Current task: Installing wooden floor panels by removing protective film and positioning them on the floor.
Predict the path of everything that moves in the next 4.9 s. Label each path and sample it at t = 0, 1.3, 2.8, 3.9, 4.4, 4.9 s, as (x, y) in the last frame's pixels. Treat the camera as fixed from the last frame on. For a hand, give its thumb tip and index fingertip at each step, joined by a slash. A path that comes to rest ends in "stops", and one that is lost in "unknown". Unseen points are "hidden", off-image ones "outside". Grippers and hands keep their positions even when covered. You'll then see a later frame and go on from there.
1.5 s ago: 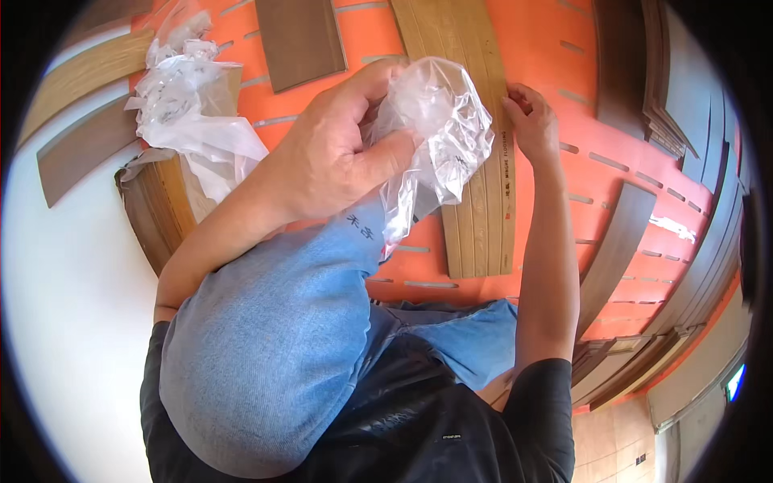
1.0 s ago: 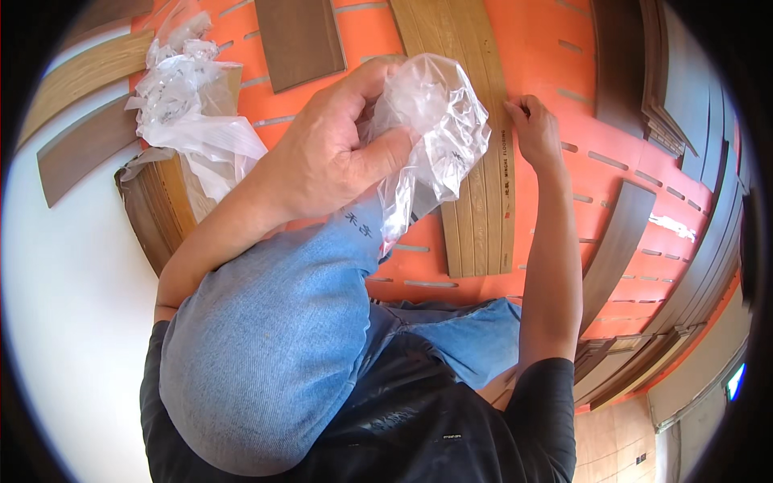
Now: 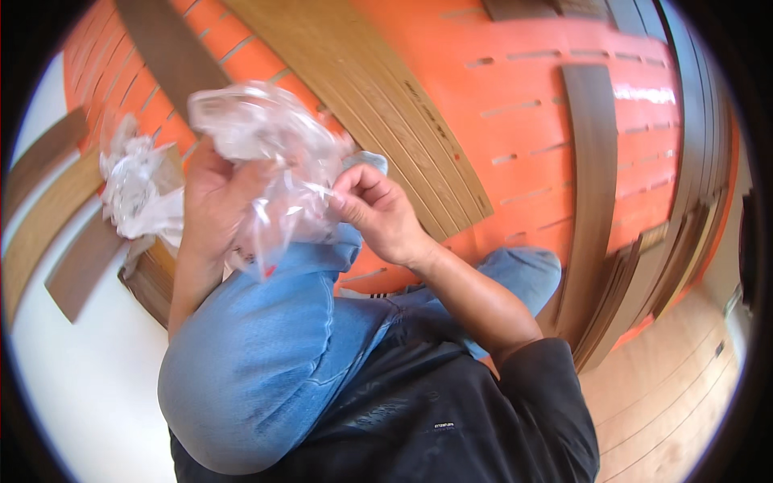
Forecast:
crumpled clear plastic film: (275, 163) (332, 163) (140, 171) (125, 180) stops
wooden floor plank with grooved back: (356, 85) (356, 85) (352, 55) (328, 125) (354, 132) (551, 310)
left hand: (273, 174)/(270, 110) (323, 207)/(317, 131) (129, 210)/(118, 192) (243, 64)/(268, 53) (263, 112)/(261, 80) (189, 155)/(231, 84)
right hand: (329, 203)/(330, 194) (359, 207)/(331, 163) (478, 194)/(476, 199) (490, 277)/(484, 277) (537, 263)/(570, 240) (588, 302)/(609, 290)

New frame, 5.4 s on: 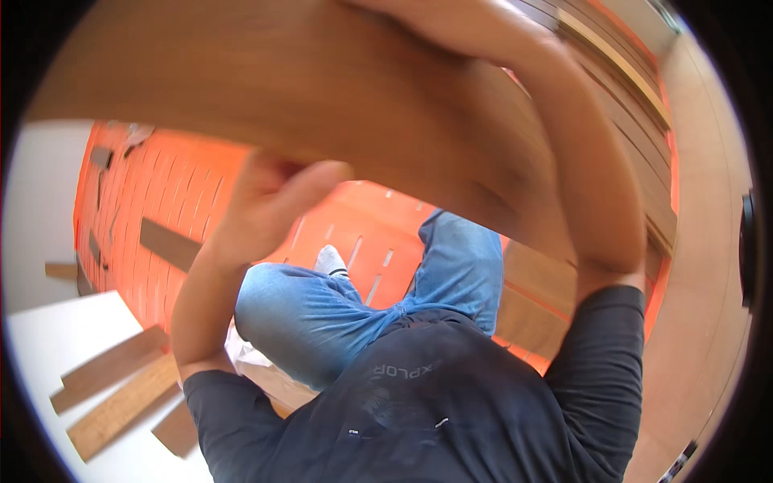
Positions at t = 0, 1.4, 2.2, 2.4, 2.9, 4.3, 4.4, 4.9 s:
wooden floor plank with grooved back: (326, 97) (495, 137) (446, 137) (477, 150) stops
wooden floor plank with grooved back: hidden hidden (316, 446) (323, 444) (301, 436) (168, 351) (121, 388) (184, 391)
left hand: (326, 187)/(344, 153) (248, 301)/(249, 292) (256, 365)/(253, 360) (272, 394)/(268, 393) (264, 375)/(250, 378) (228, 421)/(229, 421) (183, 434)/(185, 427) (132, 425)/(136, 426)
right hand: outside (517, 152)/(515, 144) (443, 141)/(446, 132) (401, 175)/(398, 165) (400, 215)/(397, 207) (194, 281)/(190, 287) (234, 253)/(227, 258) (352, 232)/(341, 212)

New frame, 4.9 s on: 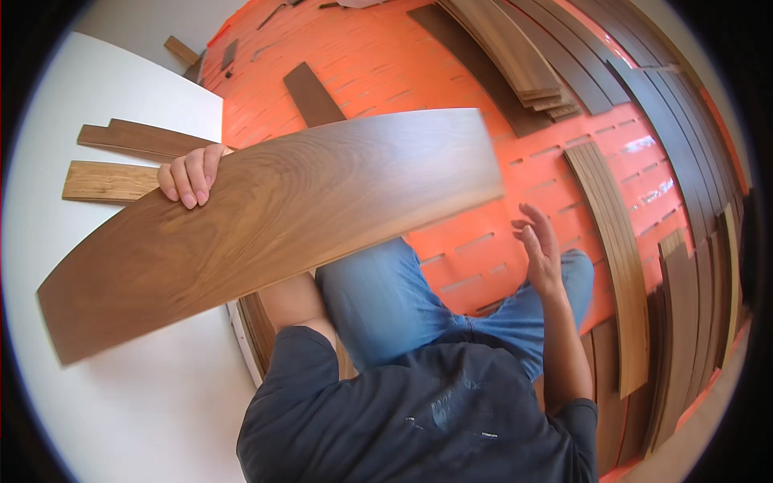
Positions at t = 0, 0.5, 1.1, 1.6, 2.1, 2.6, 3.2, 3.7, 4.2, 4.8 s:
wooden floor plank with grooved back: (284, 211) (325, 211) (399, 201) (412, 204) (400, 205) (395, 204) (388, 200) (387, 190) (400, 176) (429, 182)
left hand: (170, 190)/(176, 196) (252, 154)/(256, 156) (273, 154)/(269, 150) (296, 161)/(293, 150) (307, 160)/(308, 151) (306, 162)/(306, 151) (285, 148)/(285, 146) (265, 136)/(274, 144) (267, 170)/(317, 162) (283, 124)/(293, 118)
right hand: (526, 228)/(526, 206) (533, 295)/(534, 270) (528, 284)/(517, 265) (529, 283)/(518, 265) (520, 282)/(513, 271) (519, 292)/(510, 277) (511, 288)/(506, 276) (511, 282)/(521, 270) (521, 273)/(525, 271) (524, 268)/(526, 271)

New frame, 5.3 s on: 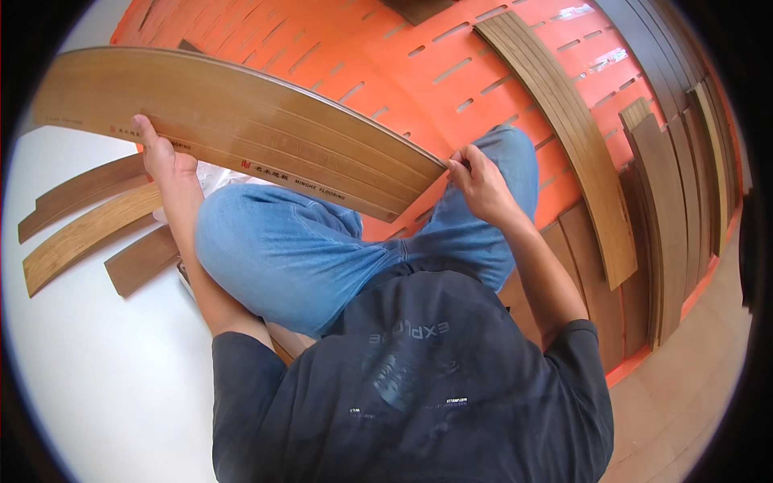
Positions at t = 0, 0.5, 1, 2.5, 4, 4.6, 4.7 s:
wooden floor plank with grooved back: (236, 118) (278, 73) (332, 68) hidden (356, 70) (370, 70) (372, 70)
clear protective film sheet: hidden hidden hidden (467, 124) (438, 112) (423, 116) (424, 116)
left hand: (139, 118)/(156, 109) (221, 60)/(233, 62) (298, 52)/(307, 62) unknown
right hand: (449, 161)/(458, 167) (449, 154)/(459, 149) (469, 144)/(472, 148) (464, 132)/(475, 137) (436, 126)/(446, 135) (425, 124)/(433, 126) (426, 124)/(436, 127)

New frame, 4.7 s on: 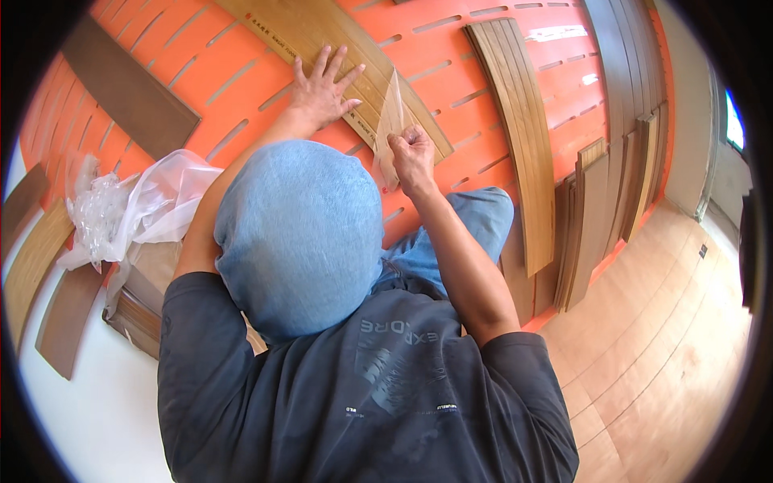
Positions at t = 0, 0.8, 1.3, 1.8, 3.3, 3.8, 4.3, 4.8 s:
wooden floor plank with grooved back: (326, 49) (353, 54) (348, 54) (346, 53) (289, 25) (302, 24) (295, 17) (258, 12)
clear protective film sheet: (390, 127) (444, 140) (425, 148) (393, 138) (405, 106) (377, 93) (311, 65) (308, 45)
right hand: (391, 137)/(404, 145) (451, 136)/(462, 148) (427, 143)/(423, 155) (396, 162)/(396, 178) (405, 115)/(406, 109) (371, 98)/(381, 115) (325, 90)/(347, 110) (321, 69)/(349, 78)

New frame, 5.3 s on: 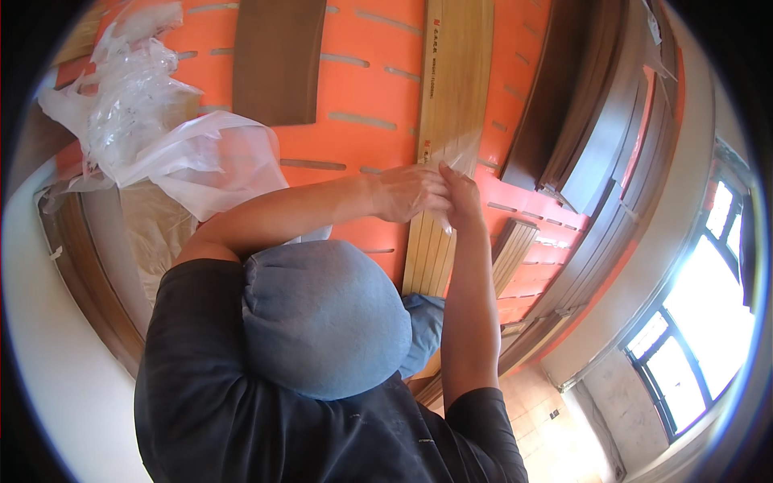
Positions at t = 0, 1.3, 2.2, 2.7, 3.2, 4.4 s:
wooden floor plank with grooved back: (453, 109) (442, 178) (448, 174) (443, 171) (455, 172) (441, 201)
clear protective film sheet: (449, 169) (440, 227) (444, 203) (442, 201) (448, 185) (454, 199)
left hand: (425, 209)/(447, 209) (418, 131)/(437, 113) (410, 125)/(434, 112) (408, 202)/(426, 192) (411, 202)/(433, 185) (436, 120)/(465, 136)
right hand: (448, 160)/(434, 171) (436, 232)/(435, 234) (445, 250)/(436, 253) (451, 245)/(442, 248) (472, 253)/(460, 251) (493, 335)/(478, 314)

